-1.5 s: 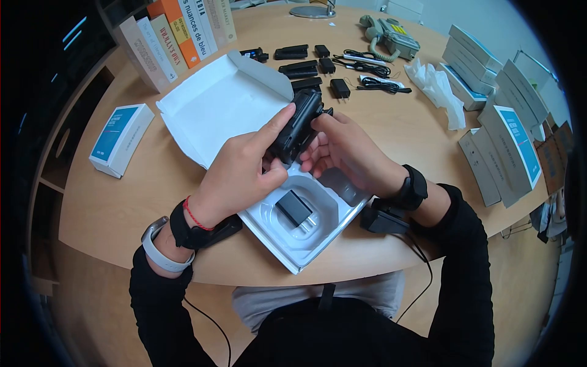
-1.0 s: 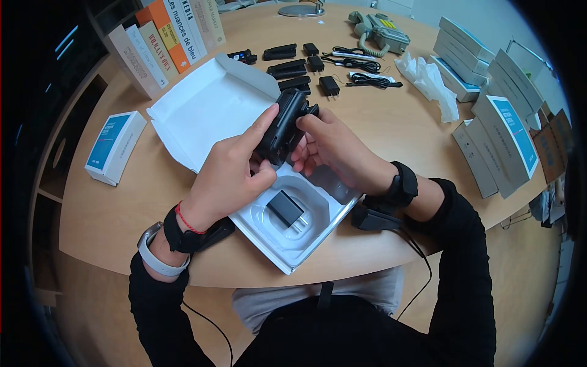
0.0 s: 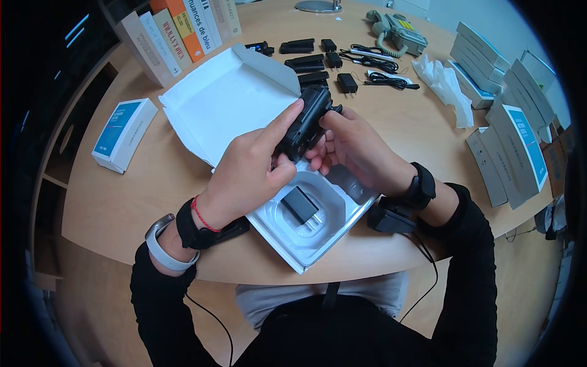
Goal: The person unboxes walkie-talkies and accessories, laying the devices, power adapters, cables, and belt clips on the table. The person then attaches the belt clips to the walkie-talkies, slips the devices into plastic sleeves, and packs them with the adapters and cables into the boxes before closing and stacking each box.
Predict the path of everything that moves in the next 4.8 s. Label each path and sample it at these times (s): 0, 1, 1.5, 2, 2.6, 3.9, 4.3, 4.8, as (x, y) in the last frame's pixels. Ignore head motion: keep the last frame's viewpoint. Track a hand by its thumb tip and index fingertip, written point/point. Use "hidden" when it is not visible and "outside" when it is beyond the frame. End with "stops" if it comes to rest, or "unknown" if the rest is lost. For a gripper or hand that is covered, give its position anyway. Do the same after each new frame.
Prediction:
black walkie-talkie body: (298, 124) (297, 122) (289, 120) (285, 135) (187, 136) (221, 116) (223, 122) (223, 122)
black battery with belt clip: (313, 119) (311, 117) (313, 124) (312, 136) (383, 99) (324, 102) (354, 110) (358, 124)
white and blue radio box: (295, 197) (295, 197) (295, 197) (295, 197) (295, 197) (295, 197) (273, 180) (284, 185)
left hand: (277, 158)/(299, 100) (282, 159)/(294, 99) (281, 142)/(284, 93) (274, 126)/(291, 104) (143, 118)/(164, 103) (204, 130)/(209, 123) (180, 98)/(193, 122) (185, 122)/(194, 102)
right hand: (321, 117)/(311, 133) (321, 118)/(320, 126) (324, 111)/(313, 126) (319, 119)/(308, 119) (387, 82)/(379, 93) (354, 85)/(341, 96) (371, 91)/(363, 85) (386, 120)/(373, 111)

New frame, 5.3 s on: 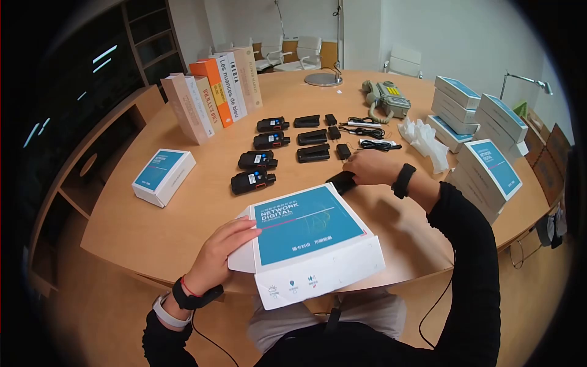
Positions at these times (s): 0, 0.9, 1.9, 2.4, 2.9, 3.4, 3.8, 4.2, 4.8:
black battery with belt clip: (342, 182) (317, 175) stops
white and blue radio box: (307, 237) (309, 247) (306, 252) (302, 253) stops
left hand: (245, 250)/(256, 232) (253, 197)/(260, 173) (242, 286)/(239, 245) (251, 274)/(238, 245) (265, 280)/(240, 250) (259, 278)/(246, 254) (259, 279)/(238, 261) (253, 273)/(241, 254) (216, 252)/(219, 241)
right hand: (356, 176)/(353, 172) (329, 175)/(329, 167) (372, 276)/(366, 260) (361, 283)/(354, 249) (356, 280)/(355, 255) (353, 274)/(357, 263) (345, 273)/(357, 255) (337, 276)/(359, 246) (370, 252)/(373, 237)

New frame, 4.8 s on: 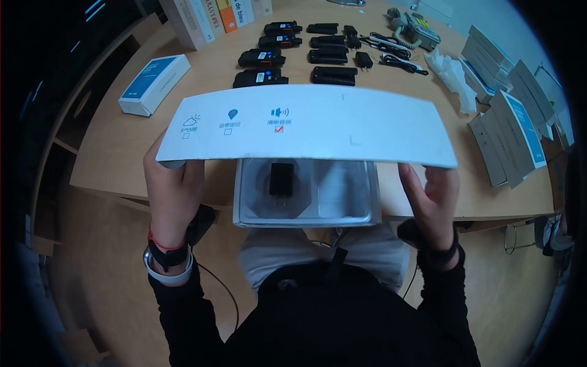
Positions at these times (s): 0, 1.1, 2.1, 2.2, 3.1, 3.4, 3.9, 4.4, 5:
white and blue radio box: (307, 165) (331, 144) (314, 133) (307, 141) (308, 153) (308, 152) (317, 154) (327, 133) (318, 150)
black cable and antenna bundle: hidden hidden (282, 152) (385, 201) (398, 74) (403, 80) (415, 81) stops
black power adapter: (282, 180) (282, 180) (282, 180) (282, 180) (282, 180) (282, 180) (282, 180) (310, 200) (380, 251)
left hand: (192, 146)/(198, 130) (212, 142)/(222, 104) (213, 117)/(227, 79) (213, 119)/(226, 82) (230, 135)/(238, 94) (230, 136)/(236, 96) (222, 123)/(232, 86) (233, 110)/(242, 91) (230, 110)/(243, 89)
right hand: (401, 164)/(407, 143) (320, 127)/(308, 117) (301, 127)/(286, 114) (389, 210)/(365, 164) (405, 78)/(401, 62) (423, 86)/(424, 87) (474, 101)/(470, 120) (305, 182)/(307, 177) (416, 302)/(386, 287)

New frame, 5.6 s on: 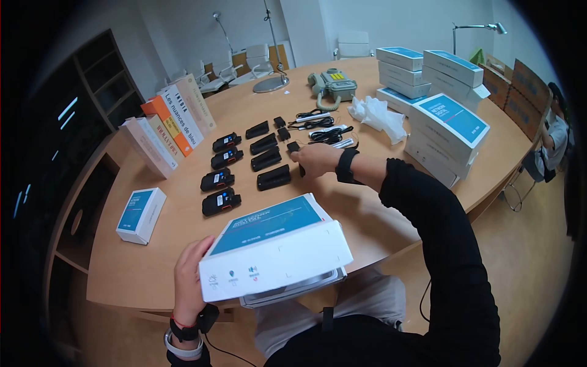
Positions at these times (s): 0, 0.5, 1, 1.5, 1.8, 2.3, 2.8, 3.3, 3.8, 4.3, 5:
white and blue radio box: (275, 250) (285, 250) (287, 234) (295, 257) (295, 259) (291, 277) (279, 238) (264, 234) (274, 234) (276, 235) (272, 243)
left hand: (217, 262)/(211, 237) (220, 261)/(216, 245) (228, 241)/(220, 231) (248, 315)/(242, 280) (264, 301)/(257, 284) (232, 311)/(205, 266) (229, 282)/(192, 250) (227, 277)/(168, 247) (229, 278)/(177, 244) (198, 271)/(177, 242) (232, 286)/(210, 267)
right hand: (306, 177)/(299, 162) (350, 238)/(335, 210) (318, 207)/(315, 185) (363, 275)/(338, 249) (344, 287)/(334, 263) (330, 296)/(343, 226) (329, 243)/(330, 204) (317, 241)/(323, 193) (319, 238)/(325, 196) (321, 238)/(333, 175) (324, 238)/(320, 226)

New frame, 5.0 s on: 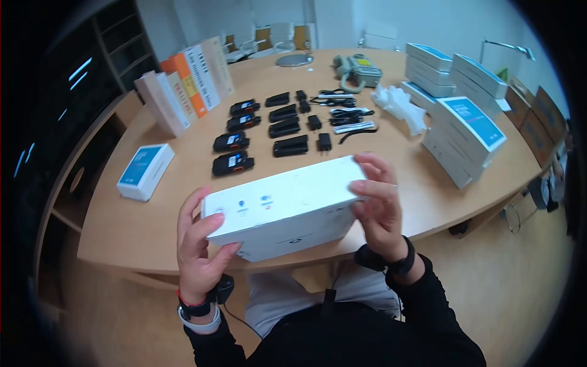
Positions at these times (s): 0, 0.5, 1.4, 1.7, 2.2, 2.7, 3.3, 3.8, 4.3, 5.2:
white and blue radio box: (286, 207) (324, 237) (464, 104) (474, 110) (476, 116) stops
left hand: (241, 246)/(222, 219) (295, 303)/(307, 308) (231, 263)/(229, 237) (232, 260)/(232, 238) (158, 225)/(153, 215) (142, 209)/(137, 196) (146, 196)/(139, 175) (151, 182)/(157, 170) (155, 189)/(150, 165) (136, 203)/(131, 190)
right hand: (350, 204)/(351, 187) (363, 268)/(344, 249) (500, 132)/(503, 118) (507, 140)/(507, 121) (452, 185)/(450, 175) (354, 193)/(350, 188) (333, 160)/(329, 155) (327, 170)/(327, 167) (328, 175)/(328, 170) (326, 176)/(326, 172)

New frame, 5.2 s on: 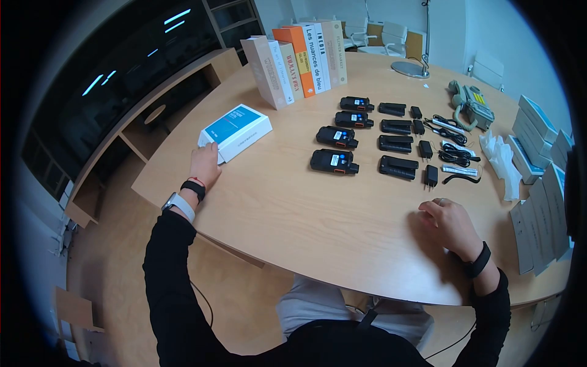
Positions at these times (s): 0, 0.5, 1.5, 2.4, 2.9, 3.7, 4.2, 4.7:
white and blue radio box: (236, 131) (232, 134) (218, 205) (221, 200) (224, 202) (200, 212) stops
black walkie-talkie with belt clip: hidden hidden (246, 207) (255, 205) (248, 180) (228, 185) (217, 185) (184, 187)
translucent white plastic sleeve: hidden hidden (245, 205) (254, 203) (247, 177) (230, 176) (206, 148) (243, 168)
left hand: (215, 163)/(214, 149) (213, 149)/(215, 144) (178, 117)/(176, 93) (223, 215)/(228, 205) (224, 214)/(226, 201) (215, 175)/(241, 177) (196, 178)/(219, 176) (157, 181)/(177, 178)
right hand: (426, 217)/(427, 212) (425, 220)/(426, 213) (254, 211)/(244, 192) (269, 218)/(248, 197) (242, 186)/(240, 167) (228, 138)/(234, 143) (198, 87)/(199, 88) (242, 203)/(239, 201)

